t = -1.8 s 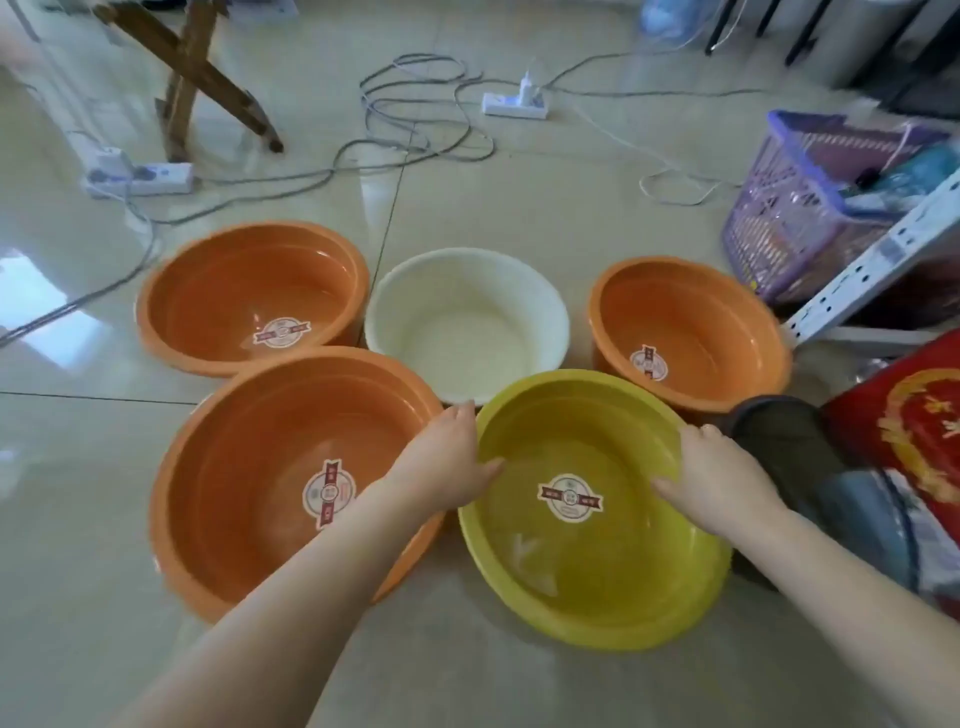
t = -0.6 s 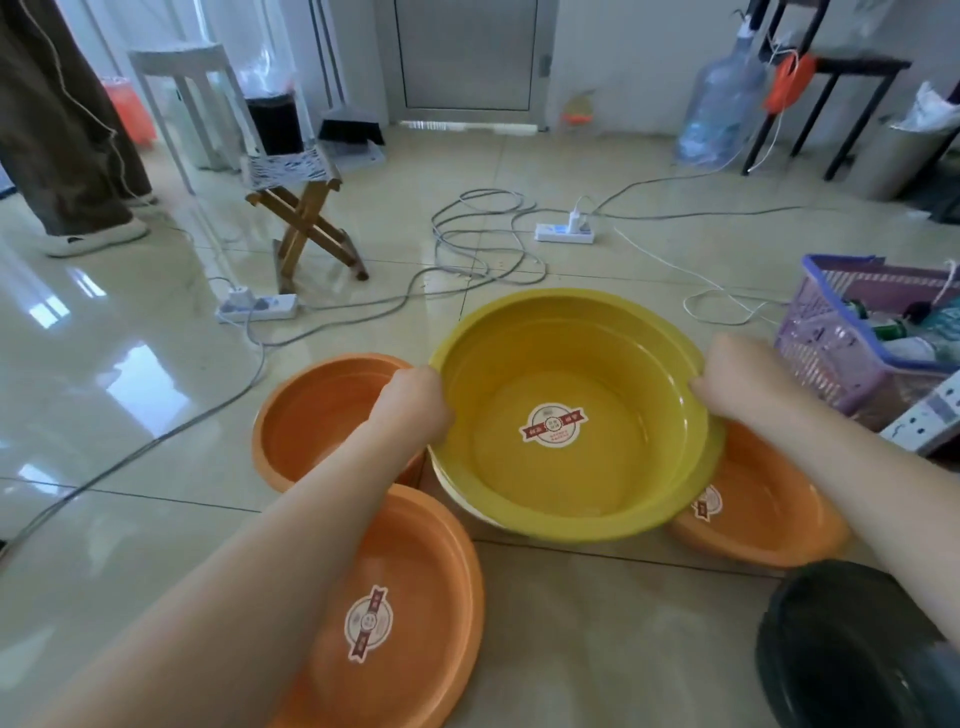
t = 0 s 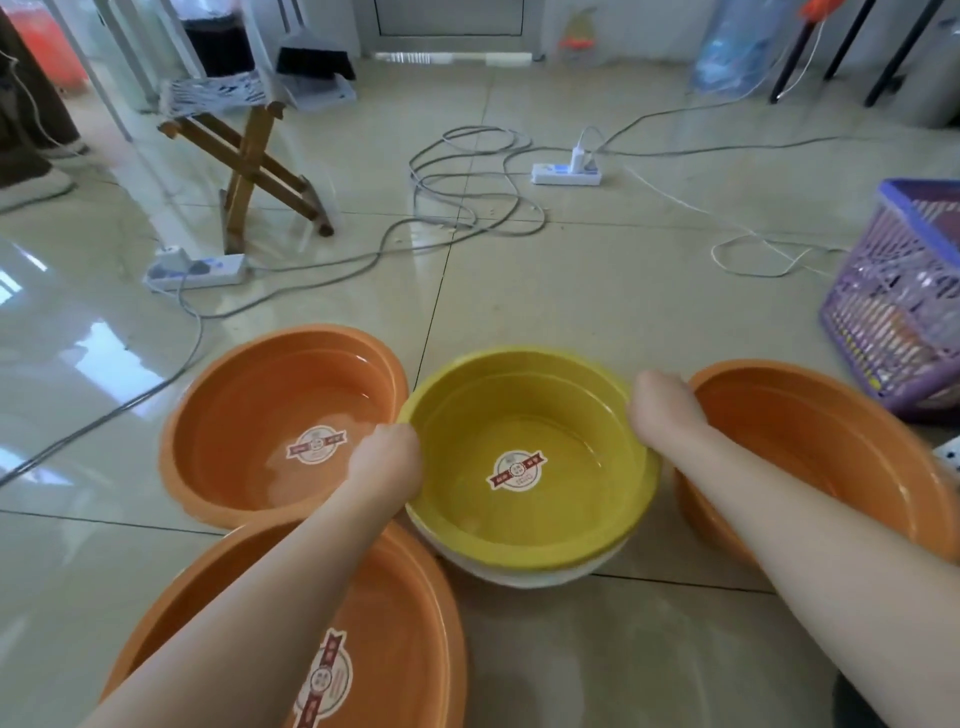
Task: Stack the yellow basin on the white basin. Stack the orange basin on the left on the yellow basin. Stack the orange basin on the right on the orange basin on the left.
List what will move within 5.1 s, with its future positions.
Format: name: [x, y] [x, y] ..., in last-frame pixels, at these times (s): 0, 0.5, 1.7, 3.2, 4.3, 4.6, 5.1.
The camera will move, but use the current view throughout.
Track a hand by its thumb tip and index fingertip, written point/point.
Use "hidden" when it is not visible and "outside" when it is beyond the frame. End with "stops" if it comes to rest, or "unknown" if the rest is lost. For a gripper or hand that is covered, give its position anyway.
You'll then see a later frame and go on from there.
orange plastic basin: [285, 425] [285, 425] [294, 255] [491, 518] [491, 518] [491, 518] hidden
orange plastic basin: [322, 653] [322, 653] [322, 653] [322, 653] [342, 355] [540, 382] [534, 479]
left hand: [392, 460]/[397, 456] [411, 432]/[381, 434] [178, 308]/[180, 320] [212, 571]/[135, 550] [127, 399]/[115, 387] [388, 387]/[371, 368] [406, 467]/[395, 447]
right hand: [655, 404]/[646, 408] [596, 398]/[624, 395] [446, 245]/[457, 247] [359, 495]/[403, 435] [489, 287]/[499, 300] [667, 325]/[675, 327] [655, 442]/[644, 445]

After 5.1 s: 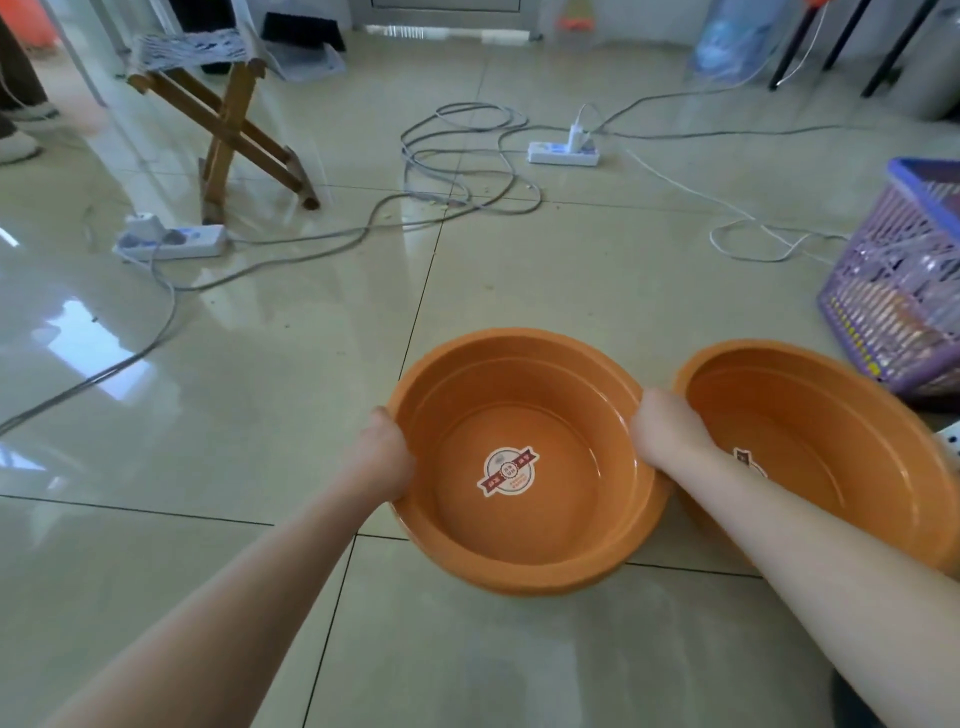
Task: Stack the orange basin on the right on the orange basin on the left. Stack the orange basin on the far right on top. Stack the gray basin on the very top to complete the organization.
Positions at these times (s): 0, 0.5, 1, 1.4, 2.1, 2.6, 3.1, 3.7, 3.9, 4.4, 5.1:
orange plastic basin: [814, 458] [814, 458] [819, 463] [838, 434] [508, 357] [522, 465] stops
translucent gray basin: [855, 702] [855, 702] [855, 702] [855, 702] [855, 702] [855, 702] [855, 702] [855, 702] outside outside [536, 441]
left hand: [391, 444]/[380, 424] [607, 362]/[542, 312] [737, 428]/[690, 412] [704, 403]/[689, 383] [365, 373]/[353, 367] [399, 485]/[375, 455] [564, 426]/[514, 349] outside/[876, 549] [881, 665]/[834, 610] [823, 446]/[788, 418] [418, 451]/[394, 409]
right hand: [655, 421]/[643, 425] [803, 387]/[852, 393] [940, 505]/outside outside [653, 345]/[665, 361] [651, 451]/[658, 465] [720, 442]/[776, 426] outside outside outside [667, 422]/[667, 415]

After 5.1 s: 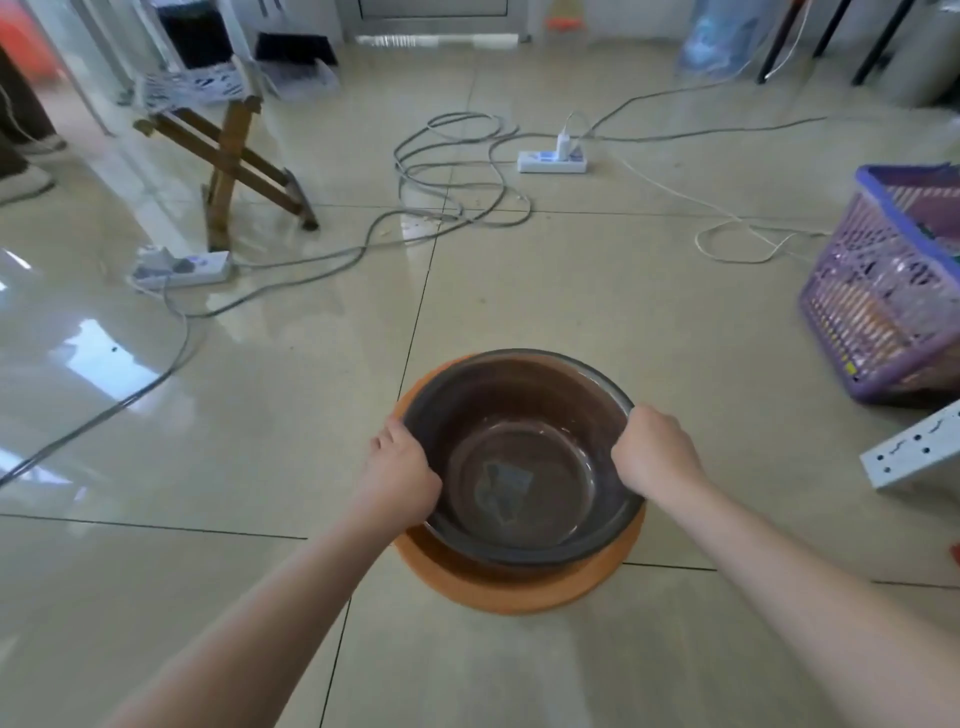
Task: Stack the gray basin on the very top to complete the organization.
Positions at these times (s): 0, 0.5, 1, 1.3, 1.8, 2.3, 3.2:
orange plastic basin: [518, 503] [518, 503] [510, 482] [512, 485] [743, 421] [868, 427] [796, 455]
translucent gray basin: [521, 456] [507, 476] [507, 477] [509, 480] [766, 413] [921, 410] [824, 436]
left hand: [413, 470]/[391, 431] [413, 485]/[390, 417] [428, 471]/[398, 465] [422, 480]/[399, 475] [638, 391]/[606, 384] [769, 377]/[739, 373] [720, 402]/[695, 397]
right hand: [636, 437]/[638, 429] [607, 473]/[640, 411] [587, 472]/[614, 474] [596, 476]/[613, 477] [885, 431]/[901, 431] outside [910, 478]/[931, 489]

